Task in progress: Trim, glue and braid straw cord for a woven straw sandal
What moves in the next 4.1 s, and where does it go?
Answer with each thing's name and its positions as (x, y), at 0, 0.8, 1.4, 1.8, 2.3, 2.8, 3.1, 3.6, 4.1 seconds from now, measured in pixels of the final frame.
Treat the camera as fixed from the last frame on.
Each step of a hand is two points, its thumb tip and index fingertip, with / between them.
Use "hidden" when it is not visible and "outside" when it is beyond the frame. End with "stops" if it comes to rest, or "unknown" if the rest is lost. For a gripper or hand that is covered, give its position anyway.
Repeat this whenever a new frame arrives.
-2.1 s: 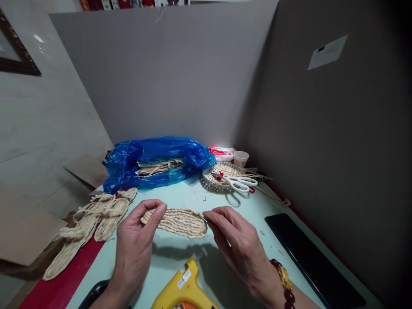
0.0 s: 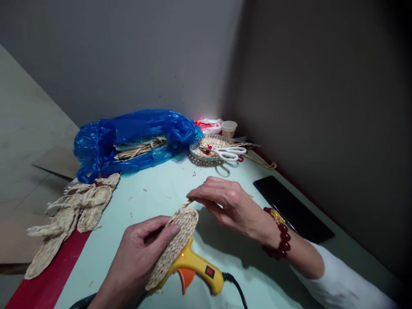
woven straw sandal sole: (173, 246) (162, 238) (158, 227) (159, 227) (156, 227) (152, 228) (159, 222) (175, 204) (166, 208)
braided straw cord: (187, 203) (180, 193) (173, 200) (172, 215) hidden hidden hidden hidden hidden
left hand: (183, 224)/(185, 227) (166, 213)/(168, 210) (158, 205)/(158, 209) (155, 204)/(157, 208) (152, 203)/(155, 206) (143, 204)/(149, 200) (126, 194)/(148, 189) (180, 209)/(186, 211) (175, 211)/(176, 215)
right hand: (204, 199)/(187, 201) (199, 199)/(186, 196) (188, 219)/(177, 212) (177, 231)/(166, 212) (177, 233)/(161, 216) (176, 235)/(158, 215) (183, 226)/(168, 207) (193, 212)/(180, 192) (193, 219)/(176, 199)

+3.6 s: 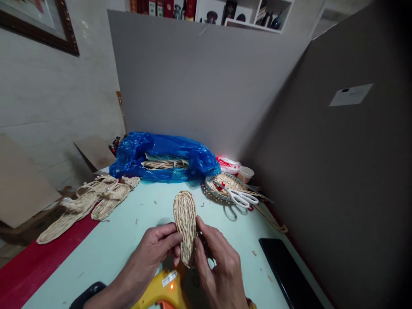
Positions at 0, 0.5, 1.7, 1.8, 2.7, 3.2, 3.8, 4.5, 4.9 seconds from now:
woven straw sandal sole: (185, 227) (177, 227) (170, 237) (169, 236) (161, 228) (162, 229) (161, 225) (177, 202) (182, 194)
braided straw cord: hidden hidden hidden hidden (177, 232) (177, 236) (177, 231) (202, 194) (203, 198)
pink binder clip: hidden hidden hidden hidden (183, 242) (181, 245) (186, 236) (214, 214) (211, 216)
left hand: (189, 233)/(192, 238) (184, 233)/(183, 237) (184, 228)/(177, 232) unknown
right hand: (199, 241)/(194, 217) (195, 248)/(189, 222) (193, 255)/(186, 216) (193, 257)/(188, 215) (188, 252)/(182, 236) (184, 257)/(179, 241) (195, 246)/(185, 232) (215, 218)/(215, 212) (213, 219)/(212, 214)

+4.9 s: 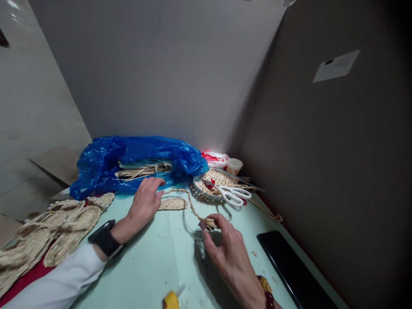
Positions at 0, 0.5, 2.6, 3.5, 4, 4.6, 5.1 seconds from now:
braided straw cord: (192, 206) (183, 210) (171, 208) (160, 207) (156, 212) (156, 229) (159, 226)
yellow hot glue gun: (171, 301) (171, 301) (197, 300) (232, 220) stops
pink binder clip: (203, 226) (191, 232) (180, 235) (171, 232) (170, 240) (177, 266) (180, 250)
left hand: (172, 191)/(171, 186) (189, 230)/(186, 233) (181, 229)/(179, 229) (166, 234)/(167, 229) (162, 241)/(165, 236) (174, 261)/(172, 264) (175, 250)/(176, 254)
right hand: (206, 230)/(204, 223) (192, 247)/(190, 237) outside (235, 240)/(234, 226) outside outside/(222, 298) (177, 252)/(182, 263)

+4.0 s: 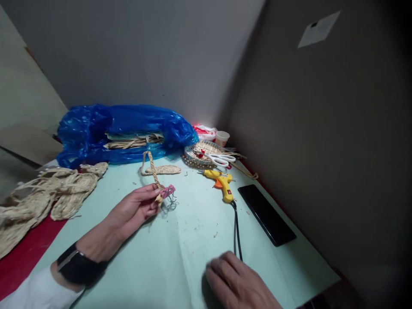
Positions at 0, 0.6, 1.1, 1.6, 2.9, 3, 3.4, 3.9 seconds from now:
braided straw cord: (154, 171) (156, 181) (158, 182) (154, 183) (163, 180) (168, 180) (164, 175) (159, 173)
pink binder clip: (168, 191) (176, 206) (177, 190) (175, 189) (177, 189) (177, 185) (172, 180) (170, 176)
left hand: (162, 193)/(164, 189) (174, 202)/(172, 204) (173, 197)/(174, 201) (175, 197)/(173, 204) (177, 188)/(174, 198) (182, 187)/(176, 196) (173, 181)/(170, 194) (169, 181)/(168, 190)
right hand: (211, 290)/(205, 278) (217, 222)/(211, 217) (176, 197)/(180, 206) (178, 205)/(182, 209) (184, 202)/(183, 201) (182, 198)/(182, 197) (188, 188)/(185, 189) (186, 186)/(187, 189)

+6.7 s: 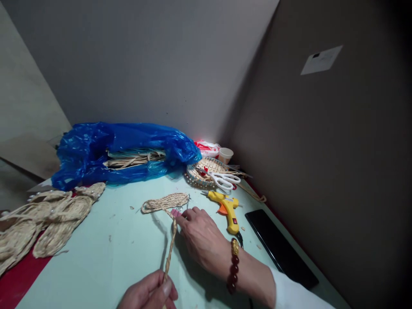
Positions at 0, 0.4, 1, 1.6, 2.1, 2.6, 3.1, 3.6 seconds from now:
woven straw sandal sole: hidden hidden (159, 201) (162, 182) (161, 177) stops
braided straw cord: hidden hidden (184, 246) (190, 221) (178, 210) (160, 202) (165, 205) hidden
pink binder clip: (175, 213) (177, 185) (178, 185) (178, 185) (178, 185) (178, 185) (174, 188) (169, 209)
right hand: (187, 234)/(180, 228) (178, 213)/(172, 205) (185, 273)/(189, 282) (194, 244)/(191, 250) (183, 226)/(181, 230) (184, 195)/(181, 195) (181, 193)/(181, 191) (177, 208)/(175, 208)

